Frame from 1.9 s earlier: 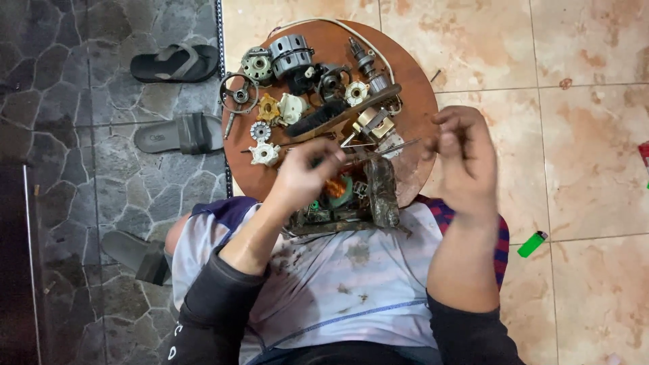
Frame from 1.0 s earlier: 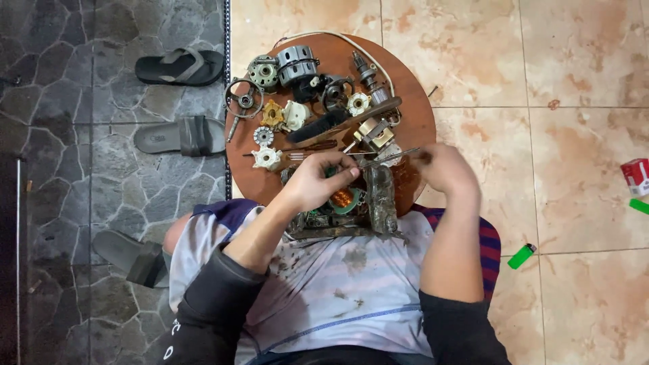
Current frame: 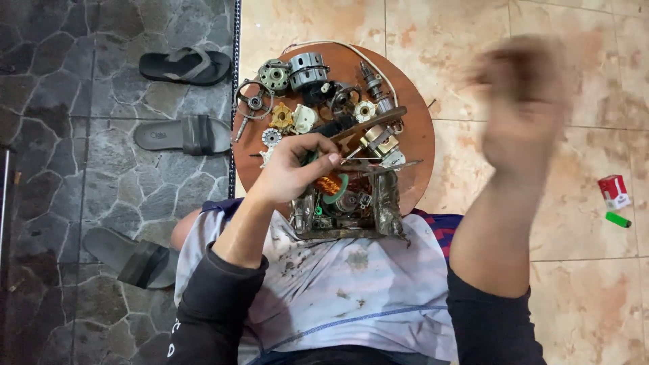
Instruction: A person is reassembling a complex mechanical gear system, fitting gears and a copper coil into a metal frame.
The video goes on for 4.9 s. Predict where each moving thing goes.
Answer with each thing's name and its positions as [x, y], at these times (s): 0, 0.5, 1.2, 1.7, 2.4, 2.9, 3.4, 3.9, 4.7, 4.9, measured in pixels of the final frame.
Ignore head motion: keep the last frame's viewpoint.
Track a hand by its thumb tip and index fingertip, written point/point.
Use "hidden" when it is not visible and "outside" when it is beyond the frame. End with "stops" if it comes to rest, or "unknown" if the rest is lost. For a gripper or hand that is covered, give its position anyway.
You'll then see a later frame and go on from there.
green spool of copper wire: [329, 182] [334, 181] [353, 194] [352, 189] [352, 190] [346, 190] [346, 191] [339, 185] [324, 173] [323, 171]
left hand: [335, 160]/[336, 161] [344, 165]/[347, 163] [360, 169]/[364, 167] [361, 168]/[361, 166] [361, 167]/[359, 167] [358, 177]/[357, 172] [358, 178]/[357, 176] [349, 170]/[346, 167] [328, 156]/[330, 154] [326, 154]/[330, 153]
right hand: [491, 61]/[502, 51] [401, 171]/[396, 155] [378, 170]/[382, 155] [378, 171]/[397, 166] [369, 176]/[367, 172] [384, 171]/[377, 177] [373, 175]/[375, 190] [415, 184]/[405, 187] [522, 157]/[531, 162] [582, 154]/[563, 149]

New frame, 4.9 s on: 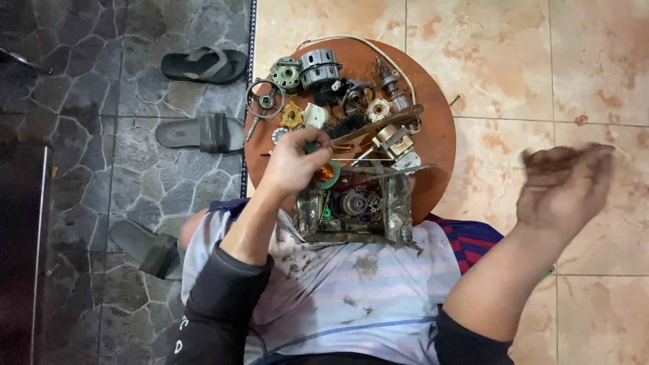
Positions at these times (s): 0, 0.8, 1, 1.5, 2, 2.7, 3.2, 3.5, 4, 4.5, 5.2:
green spool of copper wire: [322, 172] [341, 192] [344, 198] [353, 197] [345, 177] [350, 190] [346, 181] [351, 185] [352, 197] stops
left hand: [325, 155]/[329, 153] [349, 169]/[355, 170] [352, 175]/[361, 174] [362, 174]/[370, 170] [364, 166]/[367, 155] [358, 169]/[359, 170] [367, 171]/[362, 174] [360, 173]/[361, 171] stops
right hand: [609, 153]/[589, 147] [417, 203]/[415, 192] [372, 168]/[366, 159] [375, 167]/[368, 162] [377, 162]/[367, 164] [380, 167]/[377, 165] [377, 167]/[374, 169] [378, 169]/[372, 170] [388, 170]/[382, 167] [381, 165]/[380, 163] [379, 167]/[372, 166]

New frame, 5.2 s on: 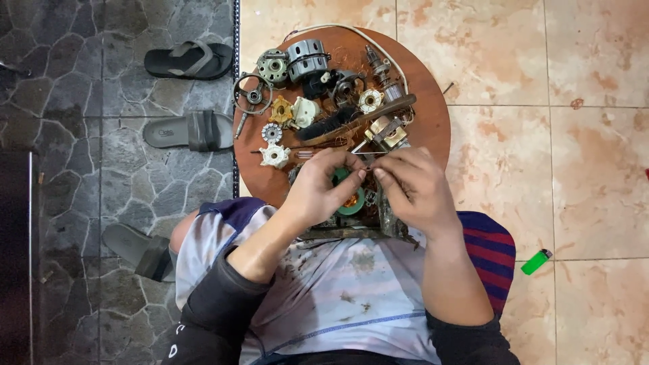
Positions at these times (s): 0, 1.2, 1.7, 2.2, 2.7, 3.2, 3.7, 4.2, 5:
green spool of copper wire: [348, 197] [349, 203] [346, 201] [347, 200] [347, 208] [347, 193] [349, 200] [333, 205] [348, 193]
left hand: [361, 178]/[363, 174] [359, 181]/[367, 173] [353, 171]/[362, 166] [355, 166]/[363, 165] [363, 179]/[369, 179] [361, 171]/[361, 167] [365, 173]/[366, 171] [338, 168]/[352, 168] [334, 155]/[332, 165]
right hand: [378, 167]/[371, 166] [379, 168]/[375, 164] [392, 161]/[384, 158] [395, 161]/[385, 156] [383, 161]/[375, 160] [386, 161]/[376, 167] [375, 165]/[376, 164] [391, 154]/[385, 158] [378, 168]/[371, 170]

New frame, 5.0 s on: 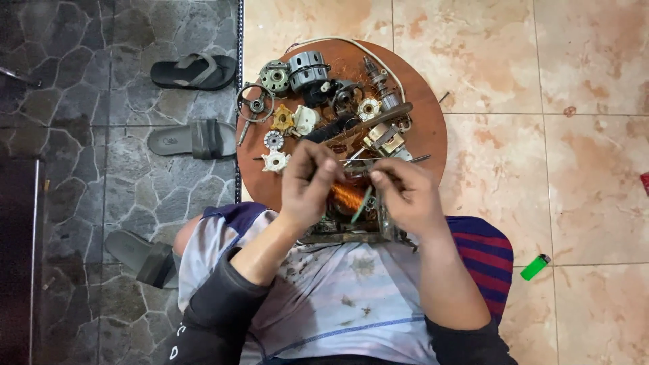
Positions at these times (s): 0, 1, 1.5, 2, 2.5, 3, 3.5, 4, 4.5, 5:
green spool of copper wire: [347, 196] [342, 161] [342, 158] [359, 185] [372, 202] [345, 203] [349, 193] [325, 154] [323, 149] [334, 156]
left hand: [333, 160]/[332, 170] [352, 165]/[326, 151] [356, 176]/[337, 149] [376, 189]/[365, 179] [381, 208]/[364, 196] [347, 203]/[354, 191] [349, 187]/[351, 181] [329, 154]/[320, 147] [327, 146]/[319, 143] [340, 160]/[331, 150]
right hand: [376, 172]/[369, 174] [359, 188]/[359, 191] [363, 184]/[356, 189] [394, 170]/[393, 166] [437, 164]/[432, 157] [408, 161]/[413, 151] [386, 193]/[373, 153] [387, 170]/[411, 137] [353, 192]/[344, 185] [358, 187]/[354, 190]

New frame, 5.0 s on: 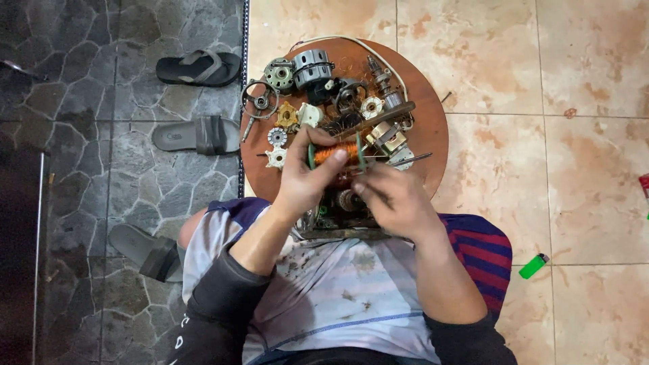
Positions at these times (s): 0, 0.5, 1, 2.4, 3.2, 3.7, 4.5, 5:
green spool of copper wire: [336, 153] [348, 167] [357, 196] [339, 167] [353, 202] [352, 202] [351, 214] [354, 213]
left hand: [341, 157]/[332, 148] [357, 170]/[344, 160] [363, 198]/[367, 189] [317, 145]/[328, 157] [361, 177]/[365, 171] [359, 176]/[362, 175] [364, 182]/[370, 182] [364, 192]/[366, 188]
right hand: [358, 185]/[354, 188] [366, 185]/[353, 186] [388, 165]/[380, 177] [356, 176]/[351, 184] [376, 162]/[366, 162] [383, 170]/[377, 170] [380, 169]/[372, 172] [372, 177]/[365, 185]

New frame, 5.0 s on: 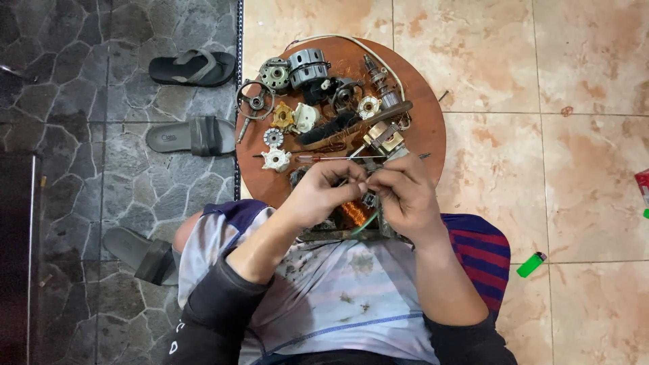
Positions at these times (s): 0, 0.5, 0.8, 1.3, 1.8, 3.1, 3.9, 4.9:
green spool of copper wire: [354, 212] [353, 177] [353, 191] [360, 200] [341, 168] [365, 193] [350, 159] [337, 152]
left hand: [364, 191]/[367, 187] [361, 171]/[364, 172] [365, 176]/[367, 175] [364, 177]/[366, 178] [333, 156]/[323, 148] [365, 185]/[356, 170] [351, 157]/[336, 145] [332, 146]/[316, 143]
right hand: [373, 177]/[366, 184] [371, 182]/[365, 185] [371, 179]/[372, 181] [379, 164]/[384, 180] [361, 180]/[367, 187] [378, 172]/[372, 170] [366, 188]/[356, 191] [363, 178]/[350, 179]

